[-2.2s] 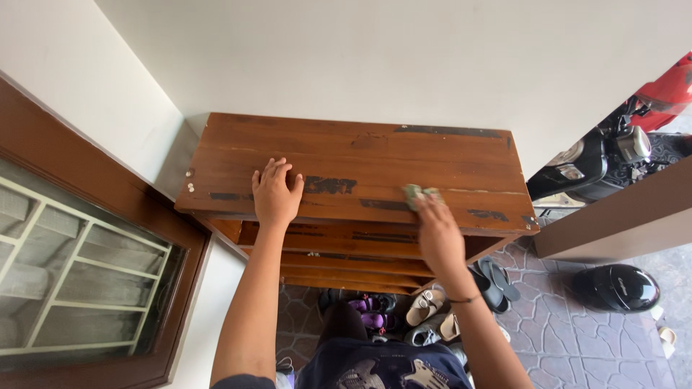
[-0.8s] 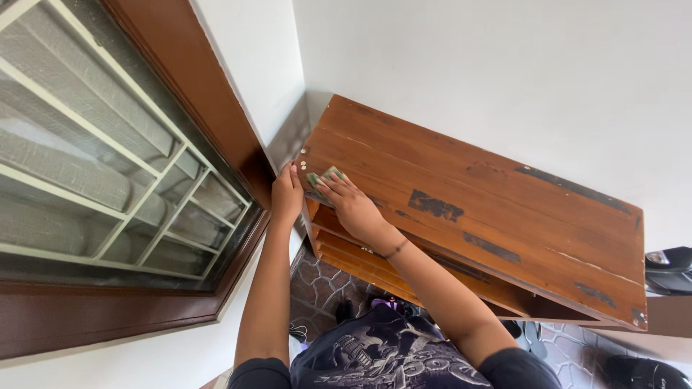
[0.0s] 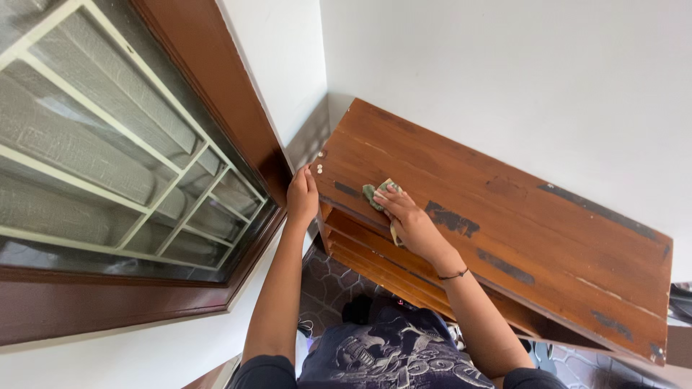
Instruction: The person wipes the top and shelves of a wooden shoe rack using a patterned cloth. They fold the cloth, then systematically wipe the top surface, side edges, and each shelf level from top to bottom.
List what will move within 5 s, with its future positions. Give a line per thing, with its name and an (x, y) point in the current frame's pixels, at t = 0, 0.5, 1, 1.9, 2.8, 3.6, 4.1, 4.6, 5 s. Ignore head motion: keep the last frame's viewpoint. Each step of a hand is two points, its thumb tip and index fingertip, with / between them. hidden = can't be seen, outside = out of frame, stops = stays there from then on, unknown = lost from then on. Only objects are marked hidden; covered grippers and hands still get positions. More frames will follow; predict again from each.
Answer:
green patterned cloth: (381, 193) (386, 200) (338, 178) (438, 178) (385, 153) (379, 165) (351, 121) (451, 173) (375, 144)
left hand: (308, 170)/(311, 164) (305, 167)/(308, 164) (299, 168)/(285, 157) (325, 158)/(310, 149) (334, 161)/(317, 152) stops
right hand: (389, 213)/(374, 197) (392, 224)/(380, 203) (351, 204)/(333, 183) (437, 199)/(430, 179) (397, 175)/(376, 154) (394, 184)/(374, 167) (359, 136)/(342, 123) (459, 192)/(444, 172) (385, 160)/(370, 144)

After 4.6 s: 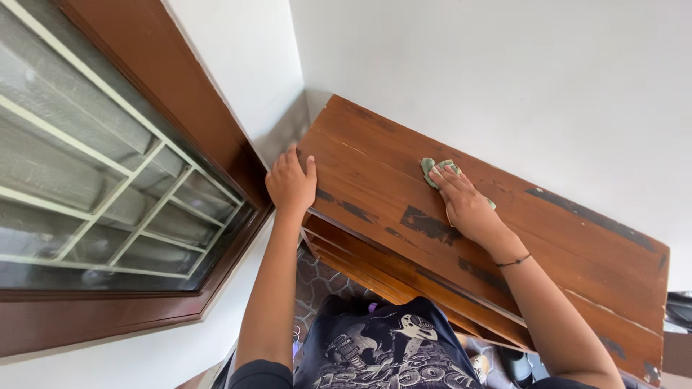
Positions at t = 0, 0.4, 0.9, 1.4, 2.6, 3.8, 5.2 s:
green patterned cloth: (438, 171) (357, 138) (338, 114) (468, 187) (437, 200) (474, 231) (577, 355)
left hand: (310, 158)/(293, 145) (313, 160)/(294, 147) (316, 161)/(299, 149) (314, 162)/(294, 146) (308, 159)/(287, 138) (304, 158)/(278, 135) (338, 181)/(320, 159)
right hand: (446, 192)/(431, 170) (367, 156)/(351, 139) (340, 131)/(329, 116) (474, 213)/(462, 186) (436, 224)/(432, 197) (465, 255)/(472, 226) (555, 368)/(569, 351)

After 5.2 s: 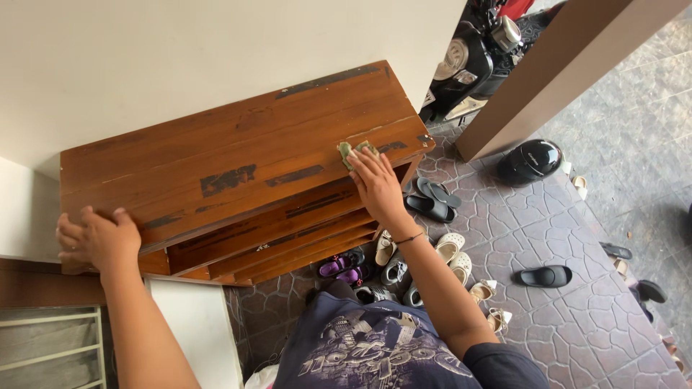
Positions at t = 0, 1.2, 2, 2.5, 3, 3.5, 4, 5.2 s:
green patterned cloth: (355, 152) (364, 147) (370, 147) (355, 163) (347, 179) (338, 220) (362, 257) (349, 261)
left hand: (120, 213)/(89, 213) (162, 192)/(138, 190) (162, 195)/(139, 192) (182, 201)/(168, 191) outside/(254, 387) outside (259, 381)/(262, 381) outside
right hand: (354, 173)/(351, 156) (361, 166)/(356, 150) (365, 166)/(363, 151) (356, 177)/(351, 164) (345, 196)/(342, 184) (342, 238)/(339, 221) (364, 269)/(363, 259) (355, 272)/(351, 263)

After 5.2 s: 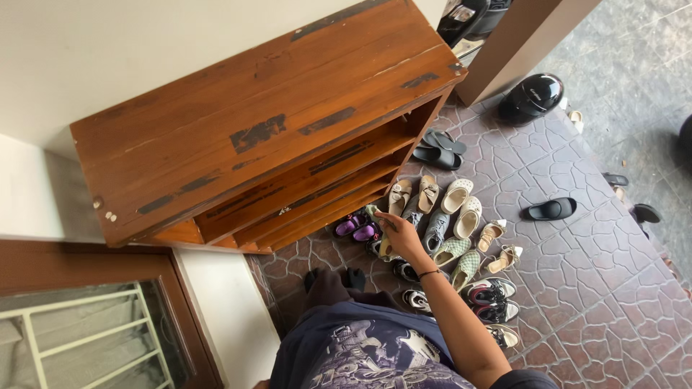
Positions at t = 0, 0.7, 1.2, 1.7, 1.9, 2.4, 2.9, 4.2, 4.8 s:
green patterned cloth: (373, 213) (346, 204) (355, 174) (358, 167) (358, 166) (364, 164) (367, 169) (318, 190) (376, 153)
left hand: (283, 377)/(284, 377) outside (307, 330)/(307, 322) (324, 303)/(325, 299) (329, 294)/(330, 269) (304, 216)/(289, 204) (289, 214)/(292, 204) (299, 216)/(288, 206) (295, 218)/(284, 208)
right hand: (380, 223)/(374, 215) (355, 214)/(349, 206) (362, 187)/(358, 175) (354, 172)/(351, 165) (356, 177)/(352, 168) (367, 171)/(363, 166) (369, 173)/(366, 168) (323, 201)/(318, 193) (360, 166)/(372, 138)

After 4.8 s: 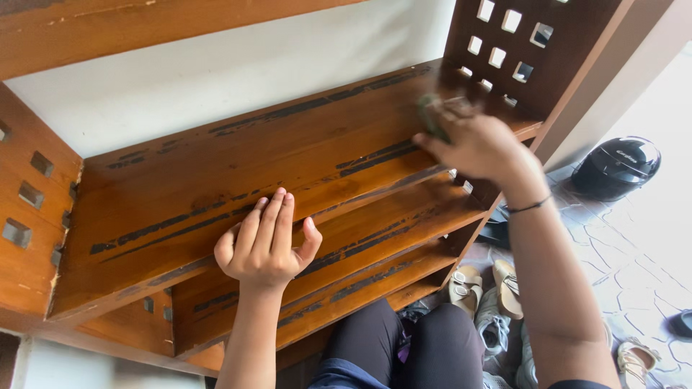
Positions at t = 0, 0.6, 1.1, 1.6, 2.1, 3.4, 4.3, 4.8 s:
green patterned cloth: (443, 115) (372, 148) (305, 170) (368, 147) (202, 209) (365, 145) (360, 94) (287, 117)
left hand: (301, 212)/(284, 197) (263, 203)/(233, 185) (195, 223)/(204, 216) (185, 224)/(192, 220) (185, 229)/(188, 225) (138, 229)/(141, 228) (132, 230)/(146, 234) (144, 227)/(154, 229)
right hand: (418, 134)/(433, 98) (385, 171)/(374, 149) (314, 202)/(322, 191) (378, 164)/(374, 150) (217, 234)/(200, 212) (375, 162)/(368, 147) (373, 112)/(361, 102) (278, 144)/(275, 122)

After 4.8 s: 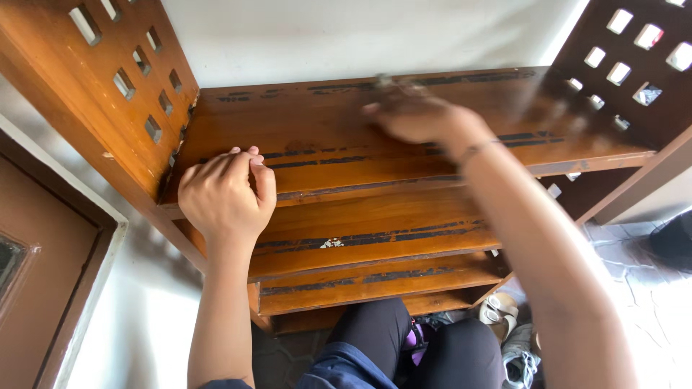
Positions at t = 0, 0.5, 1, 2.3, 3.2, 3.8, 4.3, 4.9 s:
green patterned cloth: (394, 89) (443, 91) (466, 110) (267, 129) (237, 132) (429, 109) (399, 103) (543, 111)
left hand: (250, 156)/(256, 161) (249, 162)/(259, 168) (251, 168)/(252, 160) (250, 182)/(251, 169) (248, 185)/(249, 174) (245, 174)/(250, 165) (252, 171)/(262, 166) (249, 172)/(265, 163)
right hand: (378, 113)/(378, 90) (446, 121)/(429, 106) (426, 79)/(436, 75) (233, 121)/(237, 108) (229, 130)/(203, 116) (429, 101)/(403, 82) (420, 132)/(399, 105) (574, 138)/(533, 102)

